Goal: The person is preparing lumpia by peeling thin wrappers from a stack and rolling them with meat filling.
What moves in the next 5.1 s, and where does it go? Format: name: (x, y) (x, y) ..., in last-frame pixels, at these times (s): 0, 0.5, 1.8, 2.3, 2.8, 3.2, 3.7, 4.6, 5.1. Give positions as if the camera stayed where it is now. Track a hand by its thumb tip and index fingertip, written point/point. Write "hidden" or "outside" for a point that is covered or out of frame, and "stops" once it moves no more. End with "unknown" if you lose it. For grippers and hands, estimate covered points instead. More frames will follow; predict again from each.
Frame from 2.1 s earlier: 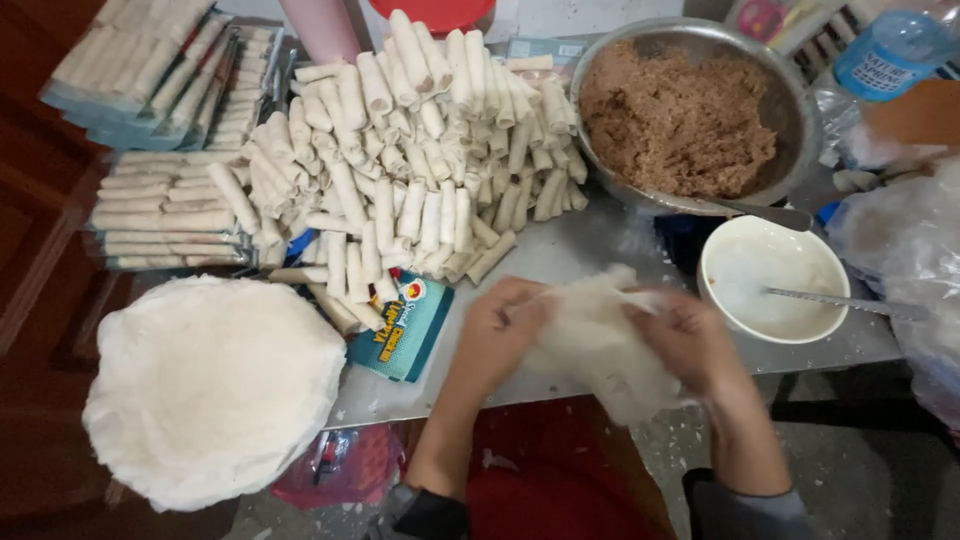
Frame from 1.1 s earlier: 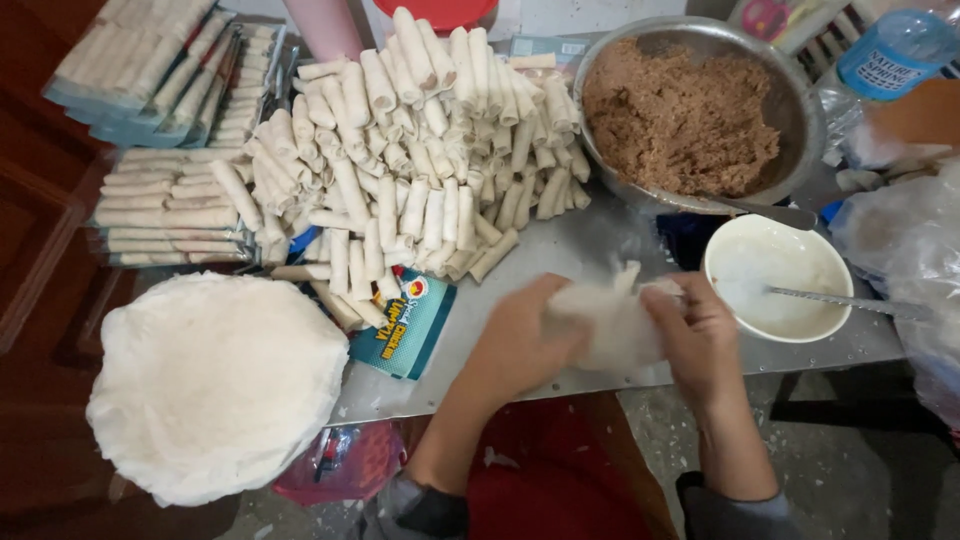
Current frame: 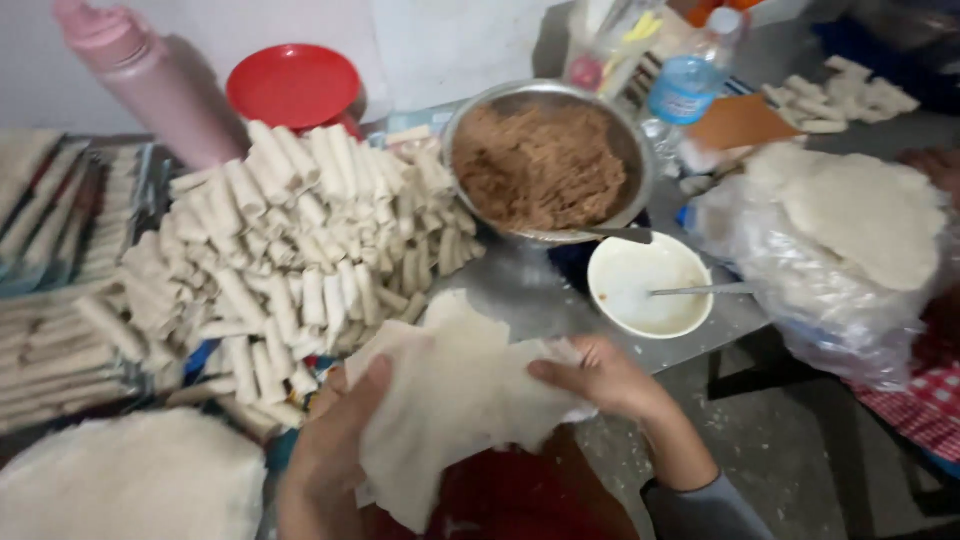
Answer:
thin lumpia wrapper: (458, 393) (591, 377) (479, 366) (498, 369) (489, 363) (494, 363) (487, 365) (488, 363) (496, 367)
thin lumpia wrapper: hidden (282, 469) (283, 446) stops
metal fork: (603, 231) (603, 231) (603, 231) (603, 231) (608, 136) (593, 198) (537, 389) (606, 230) (606, 230)
left hand: (379, 364)/(397, 354) (196, 393)/(155, 344) (503, 422)/(477, 413) (500, 421)/(474, 411) (495, 401)/(475, 407) (502, 406)/(467, 375) (524, 424)/(499, 369) (504, 418)/(499, 409) (476, 424)/(473, 419)
right hand: (532, 368)/(559, 391) (594, 321)/(596, 341) (491, 345)/(485, 317) (516, 296)/(531, 307) (649, 148)/(647, 154) (630, 204)/(618, 202) (590, 375)/(575, 377) (530, 408)/(515, 400) (547, 427)/(530, 386)

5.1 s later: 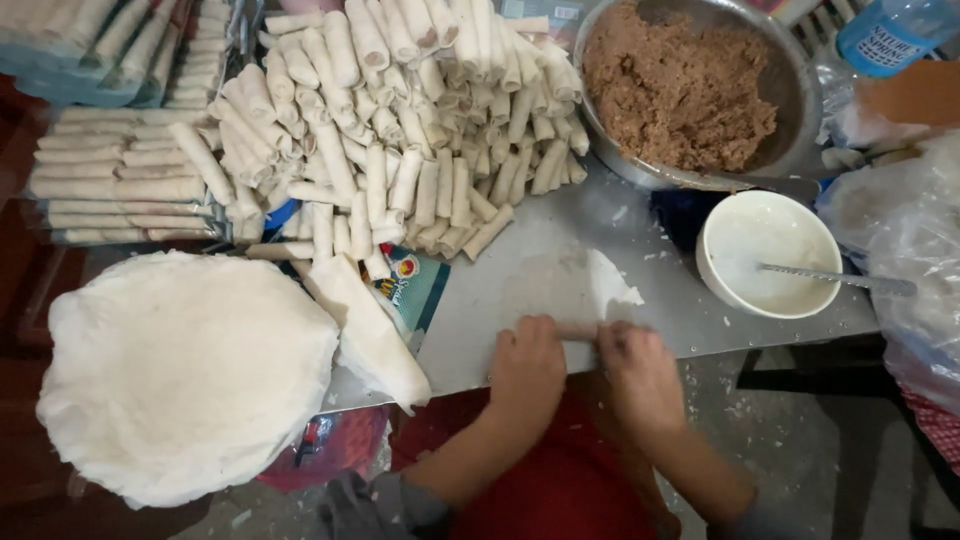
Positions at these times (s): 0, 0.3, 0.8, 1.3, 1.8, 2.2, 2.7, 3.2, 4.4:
thin lumpia wrapper: (573, 303) (578, 295) (577, 288) (589, 262) (570, 249) (433, 83) hidden hidden hidden
thin lumpia wrapper: (370, 333) (370, 333) (370, 333) (370, 333) (370, 333) (370, 333) (370, 333) (370, 333) (556, 287)
left hand: (544, 354)/(542, 347) (561, 340)/(567, 329) (565, 348)/(568, 316) (609, 313)/(585, 255) (579, 236)/(578, 236) (456, 132)/(450, 101) (383, 249)/(340, 216) (324, 299)/(322, 292) (446, 257)/(474, 246)
right hand: (607, 375)/(601, 331) (604, 351)/(582, 325) (591, 311)/(586, 305) (603, 217)/(608, 224) (594, 256)/(584, 235) (575, 252)/(579, 250) (576, 257)/(576, 258) (573, 265)/(574, 261) (646, 267)/(637, 271)

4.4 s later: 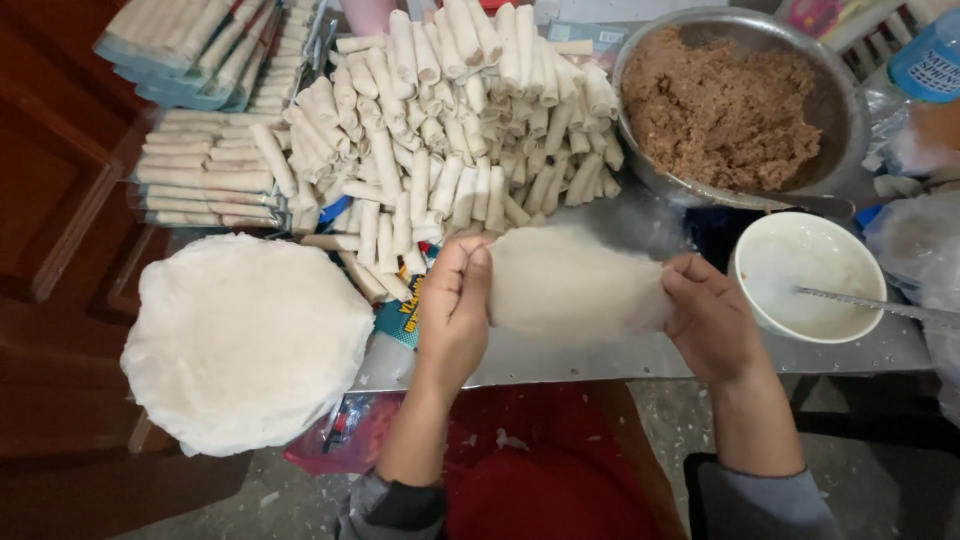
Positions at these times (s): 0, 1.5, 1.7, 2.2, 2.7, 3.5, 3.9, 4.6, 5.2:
thin lumpia wrapper: (574, 282) (553, 327) (561, 330) (574, 318) (592, 270) (573, 295) (586, 301) (594, 313) (608, 274)
left hand: (475, 247)/(501, 240) (536, 284)/(556, 275) (546, 287)/(569, 277) (582, 337)/(567, 254) (582, 270)/(585, 255) (558, 264)/(570, 262) (590, 300)/(579, 288) (550, 287)/(556, 277) (598, 284)/(603, 270)
right hand: (671, 277)/(661, 280) (580, 337)/(586, 342) (573, 331)/(579, 330) (586, 318)/(582, 308) (603, 315)/(608, 278) (610, 284)/(619, 277) (628, 280)/(621, 274) (626, 283)/(611, 280) (590, 310)/(603, 291)

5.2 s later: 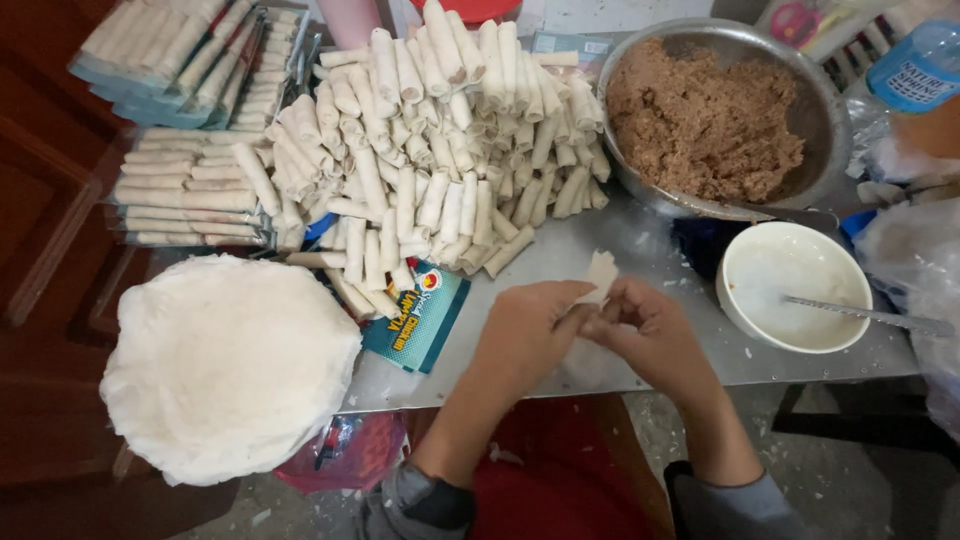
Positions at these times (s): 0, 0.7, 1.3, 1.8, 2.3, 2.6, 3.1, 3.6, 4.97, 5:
thin lumpia wrapper: (597, 293) (590, 344) (614, 326) (628, 344) (619, 293) (587, 320) (597, 336) (579, 318) (585, 297) (585, 304)
left hand: (588, 301)/(592, 286) (558, 272)/(572, 278) (572, 275)/(576, 282) (610, 312)/(601, 311) (614, 300)/(631, 291) (530, 267)/(540, 280) (543, 274)/(558, 305) (551, 304)/(560, 292) (584, 353)/(595, 348) (590, 362)/(591, 356)
right hand: (581, 326)/(593, 306) (611, 304)/(626, 270) (652, 287)/(620, 281) (629, 304)/(623, 275) (626, 314)/(617, 300) (643, 284)/(655, 284) (696, 272)/(676, 288) (632, 299)/(645, 287) (663, 324)/(635, 314) (674, 330)/(647, 311)

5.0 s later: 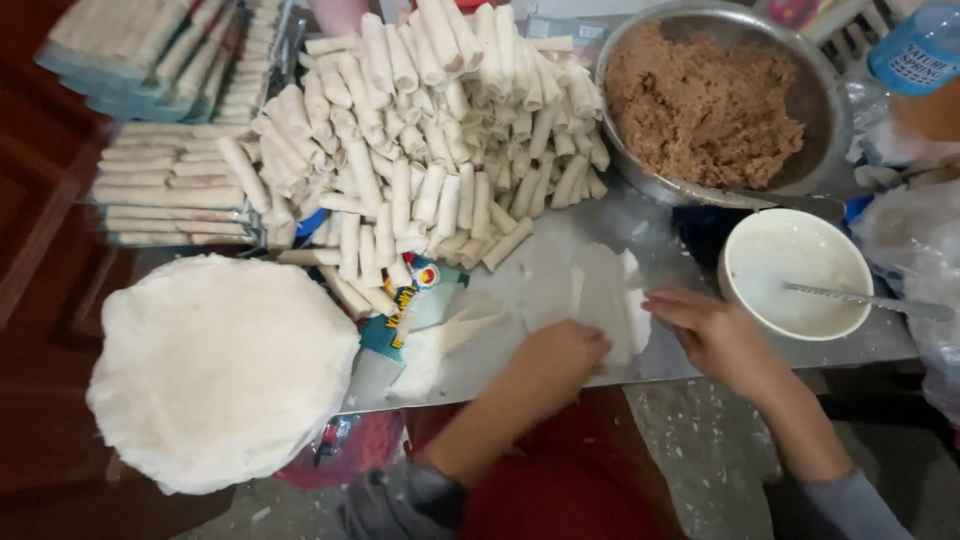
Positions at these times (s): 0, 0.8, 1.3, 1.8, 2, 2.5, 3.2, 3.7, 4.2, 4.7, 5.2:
thin lumpia wrapper: (588, 300) (577, 314) (592, 316) (590, 315) (589, 316) (593, 325) (584, 309) (595, 315) (591, 310) stops
metal fork: (780, 197) (780, 197) (771, 168) (775, 127) (697, 267) (622, 341) (788, 210) stops
left hand: (594, 359)/(594, 352) (606, 367)/(559, 327) (608, 373)/(546, 299) (613, 386)/(553, 300) (613, 384)/(556, 299) (615, 395)/(556, 305) (589, 343)/(589, 347) (564, 349)/(568, 338) (575, 341)/(589, 329) (587, 346)/(591, 335) (584, 332)/(591, 324)
right hand: (679, 324)/(651, 305) (627, 262)/(596, 247) (834, 175)/(828, 192) (826, 143)/(806, 135) (769, 280)/(749, 259) (678, 350)/(664, 339) (614, 347)/(608, 340) (618, 338)/(612, 345) (604, 341)/(590, 327) (585, 289)/(579, 275) (587, 286)/(582, 275)

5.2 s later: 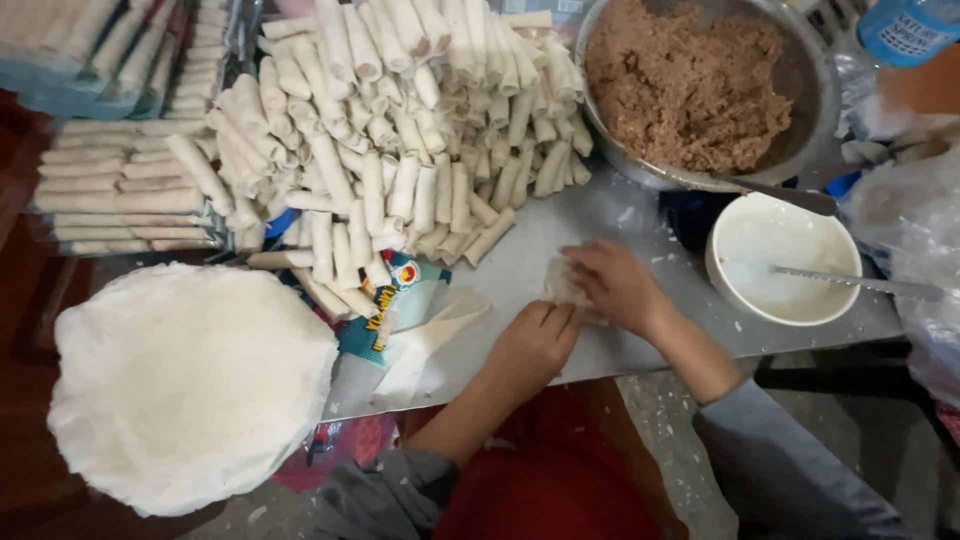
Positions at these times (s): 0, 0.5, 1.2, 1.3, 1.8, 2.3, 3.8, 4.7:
thin lumpia wrapper: (570, 297) (579, 297) (583, 275) (587, 278) (595, 255) (535, 270) hidden hidden
thin lumpia wrapper: (425, 345) (425, 345) (425, 345) (425, 345) (425, 345) (425, 345) (537, 307) (578, 308)
left hand: (570, 323)/(577, 315) (566, 299)/(569, 297) (574, 264)/(578, 263) (580, 273)/(584, 266) (624, 309)/(613, 261) (543, 282)/(553, 265) (499, 273)/(512, 273) (605, 372)/(587, 357)
right hand: (572, 274)/(567, 263) (588, 303)/(584, 298) (593, 259)/(591, 262) (593, 266)/(592, 265) (634, 219)/(622, 231) (626, 214)/(618, 224) (584, 284)/(582, 273) (681, 303)/(651, 288)

